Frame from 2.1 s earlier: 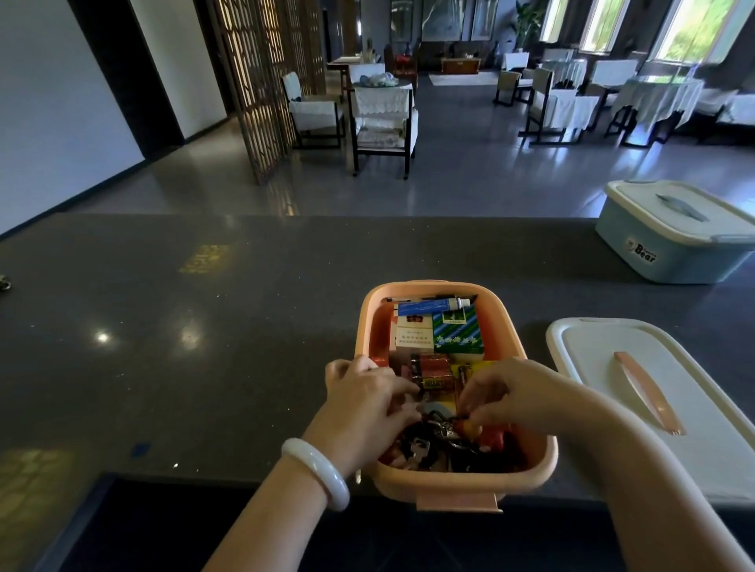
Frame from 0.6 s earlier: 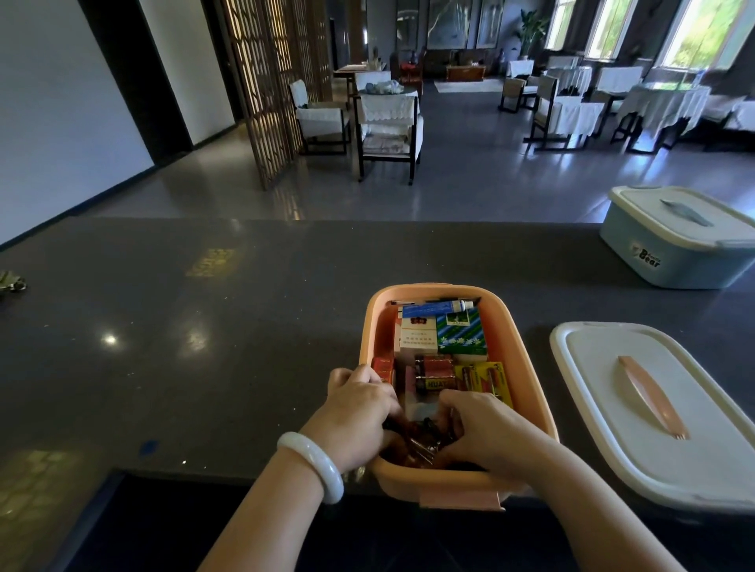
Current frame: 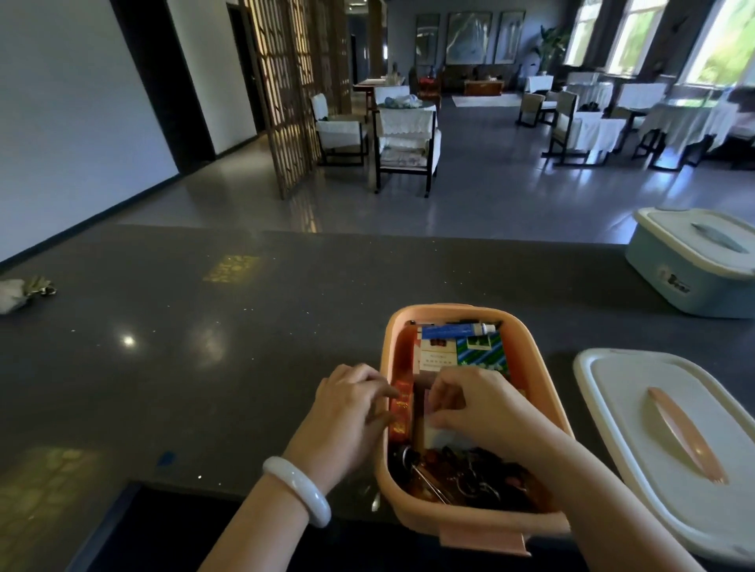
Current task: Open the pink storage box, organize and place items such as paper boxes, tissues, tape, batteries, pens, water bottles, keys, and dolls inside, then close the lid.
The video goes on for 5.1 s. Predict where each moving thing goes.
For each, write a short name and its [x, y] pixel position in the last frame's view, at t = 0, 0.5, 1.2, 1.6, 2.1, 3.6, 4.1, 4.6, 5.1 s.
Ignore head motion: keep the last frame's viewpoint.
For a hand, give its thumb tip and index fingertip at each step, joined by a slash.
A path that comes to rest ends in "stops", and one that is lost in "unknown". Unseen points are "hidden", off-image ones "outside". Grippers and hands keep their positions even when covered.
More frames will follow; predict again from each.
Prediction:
plush teddy bear keychain: [14, 294] [14, 294] [14, 294] [14, 294] [14, 294] [89, 316] [243, 255] [459, 294] [486, 388]
left hand: [401, 412]/[409, 393] [213, 376]/[208, 359] [43, 374]/[26, 360] [17, 352]/outside [23, 350]/outside [54, 289]/[41, 281] [214, 220]/[217, 208] [457, 289]/[465, 257] [477, 404]/[492, 357]
right hand: [426, 418]/[428, 405] [256, 358]/[254, 339] [91, 356]/[107, 337] [49, 330]/[62, 308] [52, 323]/[67, 303] [62, 345]/[61, 277] [233, 273]/[233, 233] [473, 332]/[478, 284] [509, 451]/[501, 371]

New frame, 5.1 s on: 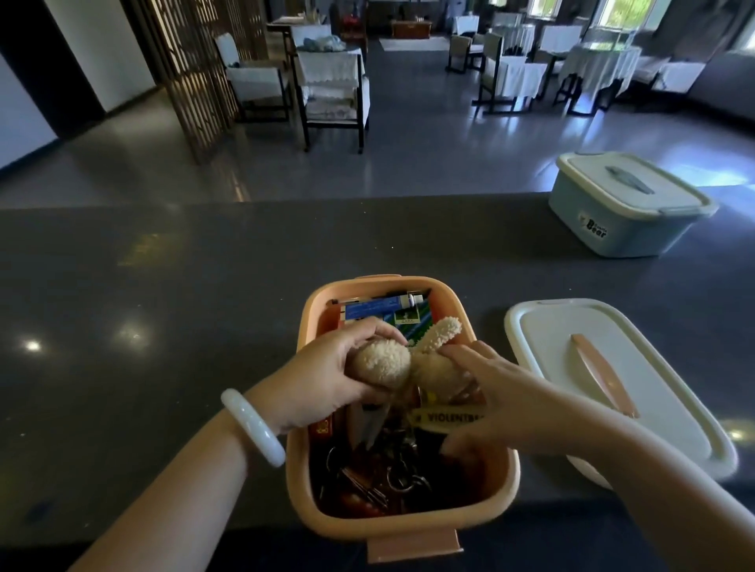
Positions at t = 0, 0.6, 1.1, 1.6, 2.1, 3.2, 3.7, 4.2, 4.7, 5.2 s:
plush teddy bear keychain: [410, 372] [397, 399] [410, 433] [391, 416] [399, 418] [408, 424] [407, 422] [337, 425] stops
left hand: [397, 397]/[411, 341] [374, 411]/[382, 374] [389, 461]/[397, 425] [373, 452]/[383, 407] [376, 462]/[393, 419] [391, 436]/[409, 373] [383, 423]/[403, 359] [617, 368]/[576, 321] [561, 380]/[525, 372] [561, 368]/[512, 341]
right hand: [433, 446]/[421, 356] [438, 404]/[429, 388] [460, 398]/[437, 405] [424, 416]/[411, 397] [426, 370]/[409, 378] [396, 424]/[388, 375] [417, 408]/[403, 358] [632, 351]/[623, 316] [656, 387]/[660, 365] [634, 370]/[654, 341]

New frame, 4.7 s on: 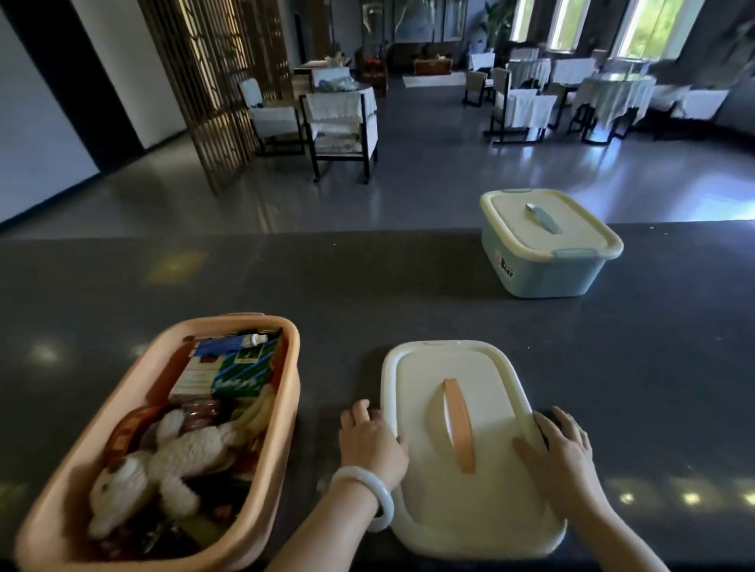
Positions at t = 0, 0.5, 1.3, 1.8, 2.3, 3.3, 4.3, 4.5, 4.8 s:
white lid with pink handle: [462, 434] [459, 421] [380, 332] [165, 423] [170, 432] [129, 443] [135, 439] [187, 429] [201, 418]
left hand: [405, 427]/[382, 416] [404, 414]/[369, 383] [317, 316]/[307, 270] [86, 409]/[98, 367] [94, 428]/[108, 380] [122, 467]/[173, 414] [146, 442]/[174, 388] [176, 382]/[191, 334] [200, 371]/[210, 325]
right hand: [515, 441]/[531, 416] [494, 420]/[524, 389] [467, 328]/[467, 307] [266, 405]/[252, 409] [256, 414]/[245, 396] outside/[136, 461] outside/[127, 471] [130, 440]/[182, 385] [224, 323]/[255, 293]

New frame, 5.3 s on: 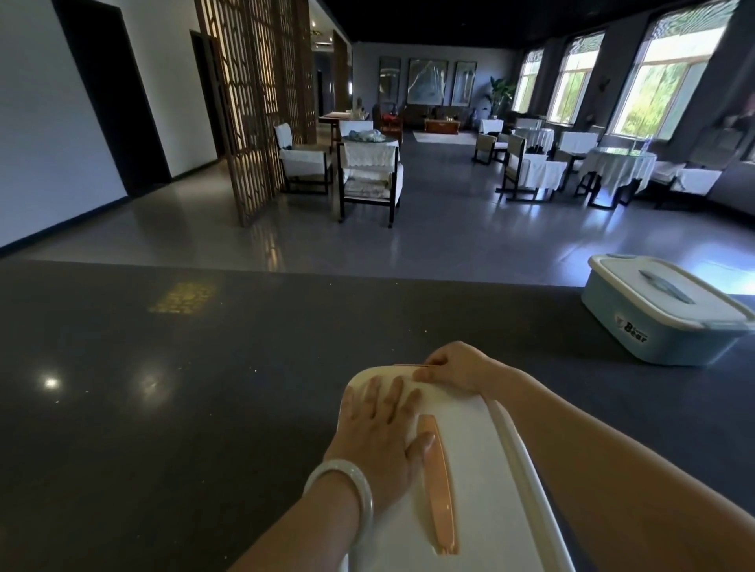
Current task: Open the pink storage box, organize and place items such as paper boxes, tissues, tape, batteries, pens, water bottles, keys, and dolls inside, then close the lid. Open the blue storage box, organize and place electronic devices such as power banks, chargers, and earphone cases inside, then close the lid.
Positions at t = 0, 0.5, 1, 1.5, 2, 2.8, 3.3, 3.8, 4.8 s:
pink storage box: outside outside outside outside outside [458, 459] [472, 354] [464, 319] [459, 321]
white lid with pink handle: [442, 484] [441, 493] [442, 493] [448, 504] [446, 457] [461, 386] [466, 309] [459, 279] [460, 279]
left hand: [429, 432]/[420, 383] [429, 433]/[418, 391] [427, 429]/[415, 395] [423, 458]/[413, 411] [419, 401]/[402, 357] [394, 375]/[381, 346] [415, 302]/[407, 288] [414, 275]/[405, 264] [590, 285]/[573, 269]
right hand: [411, 374]/[421, 377] [418, 375]/[419, 373] [433, 364]/[426, 358] [463, 376]/[460, 378] [568, 430]/[572, 462] [554, 400]/[567, 377] [529, 316]/[538, 302] [515, 282]/[524, 273] [649, 299]/[647, 297]

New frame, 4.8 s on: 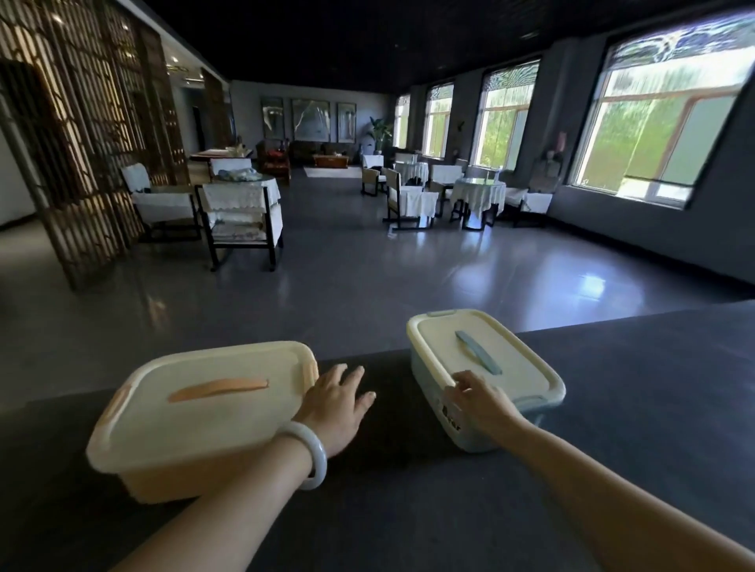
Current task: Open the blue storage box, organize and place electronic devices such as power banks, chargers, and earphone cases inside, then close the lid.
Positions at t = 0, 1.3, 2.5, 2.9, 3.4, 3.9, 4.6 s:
blue storage box: [472, 415] [491, 558] hidden outside hidden hidden hidden
white lid with blue handle: [481, 355] [455, 445] outside outside outside outside outside
left hand: [370, 388]/[360, 362] [426, 471]/[404, 464] unknown
right hand: [447, 388]/[450, 380] [536, 432]/[542, 453] outside outside outside unknown

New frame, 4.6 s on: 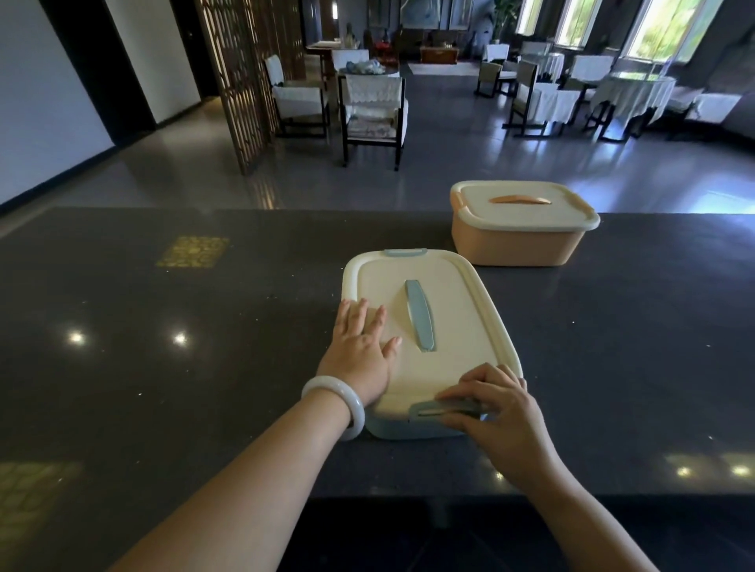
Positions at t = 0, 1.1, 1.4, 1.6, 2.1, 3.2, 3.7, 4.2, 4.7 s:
white lid with blue handle: [425, 327] [420, 325] [422, 318] [422, 318] [423, 321] [512, 272] [654, 333] [600, 366] [610, 351]
left hand: [395, 332]/[381, 301] [399, 292]/[386, 263] [404, 290]/[389, 264] [406, 290]/[389, 264] [404, 293]/[387, 265] [448, 271]/[410, 249] [589, 339]/[540, 310] [556, 373]/[508, 342] [582, 357]/[558, 318]
right hand: [436, 423]/[436, 400] [399, 259]/[402, 247] [401, 246]/[403, 261] [400, 241]/[404, 261] [449, 272]/[461, 246] [549, 278]/[558, 251] [694, 340]/[695, 316] [615, 371]/[638, 346] [609, 338]/[622, 321]

